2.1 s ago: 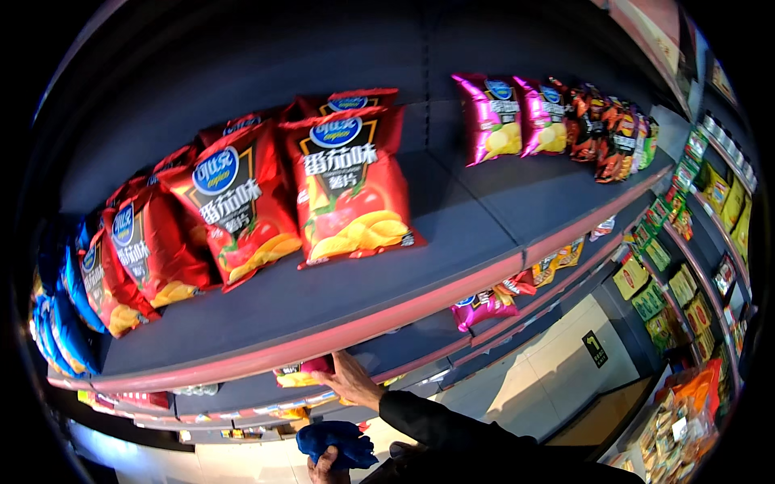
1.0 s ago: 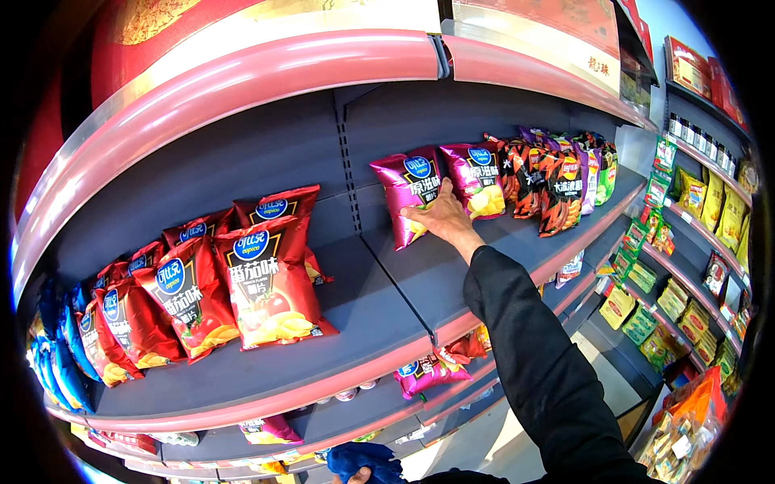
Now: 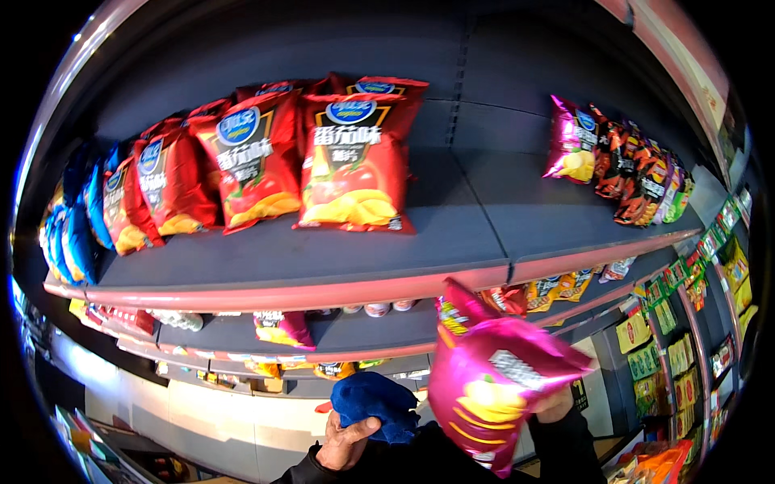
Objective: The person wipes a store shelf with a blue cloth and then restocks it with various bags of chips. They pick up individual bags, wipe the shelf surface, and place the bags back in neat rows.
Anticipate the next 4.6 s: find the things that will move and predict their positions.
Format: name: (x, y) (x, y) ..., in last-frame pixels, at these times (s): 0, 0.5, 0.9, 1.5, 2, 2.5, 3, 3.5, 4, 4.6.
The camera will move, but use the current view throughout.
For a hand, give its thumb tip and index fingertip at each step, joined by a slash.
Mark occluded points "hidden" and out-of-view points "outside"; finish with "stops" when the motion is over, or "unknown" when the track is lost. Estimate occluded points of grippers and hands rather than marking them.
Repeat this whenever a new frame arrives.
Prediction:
blue cloth: (375, 405) (300, 412) (299, 399) (318, 366) (325, 384) (505, 185) (455, 181) (433, 173) (505, 156) (526, 224)
magenta chip bag: (496, 378) (345, 351) (360, 343) (344, 332) (345, 338) stops
left hand: (374, 419)/(370, 388) (304, 416)/(307, 400) (304, 403)/(308, 387) (322, 371)/(325, 360) (322, 391)/(334, 378) (347, 394)/(347, 362) (423, 280)/(389, 237) (428, 270)/(386, 239) (432, 264)/(382, 240) (425, 264)/(382, 235)
right hand: (526, 371)/(496, 334) (351, 370)/(376, 329) (353, 360)/(400, 333) (348, 353)/(374, 326) (334, 402)/(344, 364) (499, 198)/(510, 153) (451, 191)/(434, 167) (431, 179)/(414, 156) (517, 166)/(501, 147) (543, 244)/(519, 224)

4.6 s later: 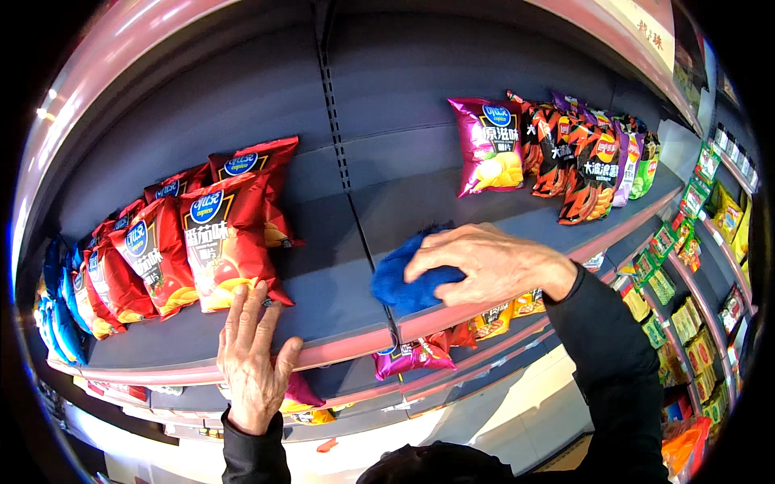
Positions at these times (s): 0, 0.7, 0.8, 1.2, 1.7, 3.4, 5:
blue cloth: (414, 273) (348, 262) (369, 243) (379, 245) (391, 209) (485, 222) (588, 259)
left hand: (303, 338)/(270, 311) (310, 353)/(280, 312) (310, 354)/(281, 313) (311, 356)/(284, 315) (307, 356)/(279, 313) (297, 350)/(262, 306) (291, 342)/(265, 301)
right hand: (437, 293)/(408, 274) (365, 284)/(350, 265) (363, 255)/(350, 240) (364, 249)/(355, 234) (391, 208)/(383, 201) (522, 241)/(502, 227) (609, 255)/(602, 226)

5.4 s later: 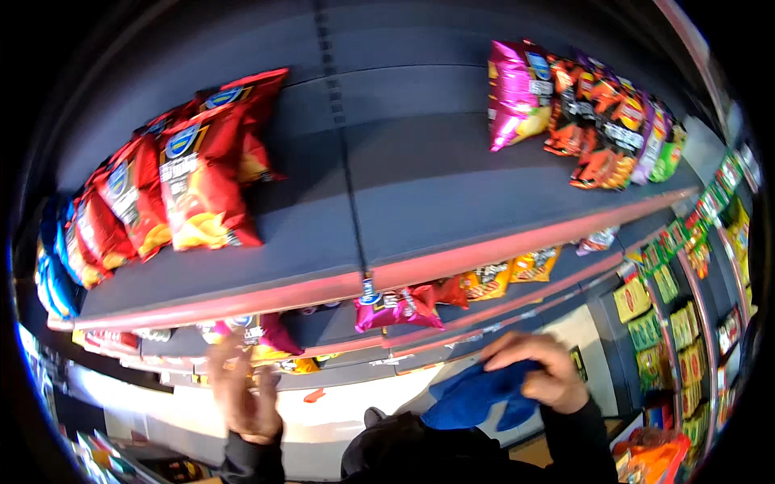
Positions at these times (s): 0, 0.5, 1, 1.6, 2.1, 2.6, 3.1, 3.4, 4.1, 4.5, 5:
blue cloth: (482, 394) (374, 404) (371, 401) (352, 406) (341, 409) (356, 408) (392, 400) (422, 397) (431, 395) (445, 399) (388, 410)
magenta chip bag: (264, 335) (264, 335) (264, 335) (271, 334) (270, 338) (259, 383) (315, 181) (356, 95) (313, 109) (325, 100) (325, 100)
left hand: (266, 369)/(250, 344) (289, 378)/(259, 358) (280, 350)/(245, 338) (280, 349)/(256, 333) (276, 354)/(251, 332) (261, 405)/(245, 374) (321, 282)/(273, 190) (365, 120)/(309, 102) (290, 138)/(262, 115) (454, 420)/(450, 357) (360, 419)/(375, 382)
right hand: (521, 392)/(490, 363) (388, 396)/(370, 383) (379, 393)/(374, 379) (359, 403)/(353, 389) (347, 405)/(341, 391) (359, 403)/(355, 389) (401, 393)/(396, 377) (432, 392)/(419, 377) (441, 390)/(429, 377) (458, 399)/(434, 383) (378, 149)/(389, 100)

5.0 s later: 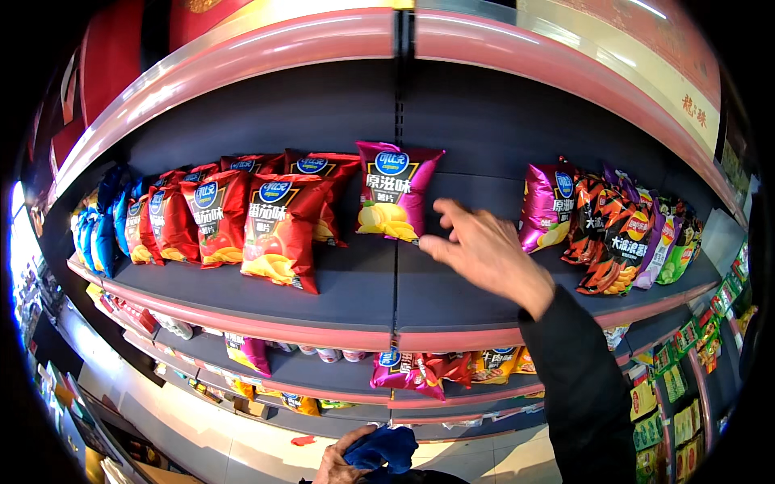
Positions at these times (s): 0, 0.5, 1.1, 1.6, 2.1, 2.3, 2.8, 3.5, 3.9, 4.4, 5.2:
blue cloth: (381, 450) (338, 449) (349, 451) (347, 457) (361, 458) (367, 459) (372, 461) (368, 459) (373, 458) (367, 448) (364, 441)
red tomato chip bag: (447, 368) (447, 368) (447, 368) (439, 366) (457, 408) (492, 435) (553, 400) (463, 299) (481, 288) (478, 285) (475, 279)
left hand: (356, 450)/(377, 426) (341, 464)/(328, 428) (351, 465)/(345, 430) (347, 472)/(340, 435) (360, 475)/(359, 436) (364, 474)/(365, 437) (368, 475)/(370, 439) (324, 453)/(365, 435) (334, 454)/(367, 435) (325, 442)/(363, 427) (321, 435)/(355, 425)
right hand: (428, 245)/(443, 207) (416, 223)/(440, 189) (437, 392)/(464, 344) (437, 379)/(460, 335) (462, 430)/(485, 395) (492, 466)/(524, 416) (544, 448)/(594, 400) (491, 334)/(488, 295) (515, 320)/(496, 283) (492, 318)/(517, 258) (505, 245)/(534, 239)

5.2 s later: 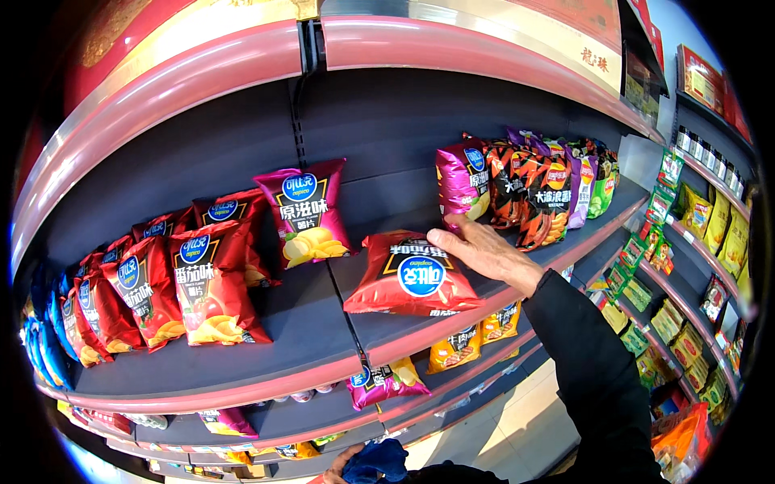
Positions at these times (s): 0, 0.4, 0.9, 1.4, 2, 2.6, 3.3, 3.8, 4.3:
blue cloth: (375, 463) (378, 459) (378, 459) (365, 456) (368, 411) (387, 389) (310, 436) (248, 473) (227, 475)
red tomato chip bag: (412, 275) (411, 281) (410, 288) (400, 284) (377, 296) (373, 304) (276, 273) (166, 211) (148, 208)
left hand: (334, 475)/(358, 452) (339, 474)/(361, 446) (335, 470)/(369, 440) (365, 469)/(352, 435) (379, 422)/(312, 355) (391, 403)/(335, 331) (347, 458)/(236, 406) outside/(200, 439) outside/(186, 443)
right hand: (432, 234)/(455, 218) (429, 253)/(450, 221) (423, 246)/(440, 220) (410, 251)/(430, 234) (423, 268)/(438, 228) (428, 284)/(431, 244) (338, 225)/(346, 194) (205, 194)/(213, 170) (177, 194)/(182, 174)

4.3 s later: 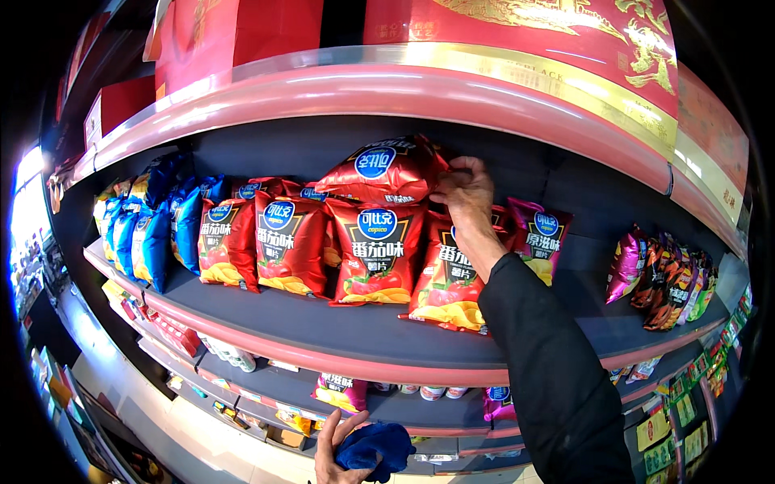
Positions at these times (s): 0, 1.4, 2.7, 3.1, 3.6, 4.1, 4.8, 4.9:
blue cloth: (375, 450) (355, 447) (428, 479) outside outside (493, 455) stops
red tomato chip bag: (385, 171) (363, 165) (376, 173) stops
left hand: (382, 467)/(334, 407) (352, 458)/(342, 418) (432, 483)/(432, 460) outside/(445, 467) outside/(472, 467) (497, 447)/(483, 431) stops
right hand: (439, 176)/(449, 162) (373, 189)/(369, 139) (477, 474)/(480, 463) (507, 435)/(521, 408) (512, 412)/(521, 386) (518, 392)/(520, 377) (521, 394)/(519, 390) (522, 395)/(519, 392)

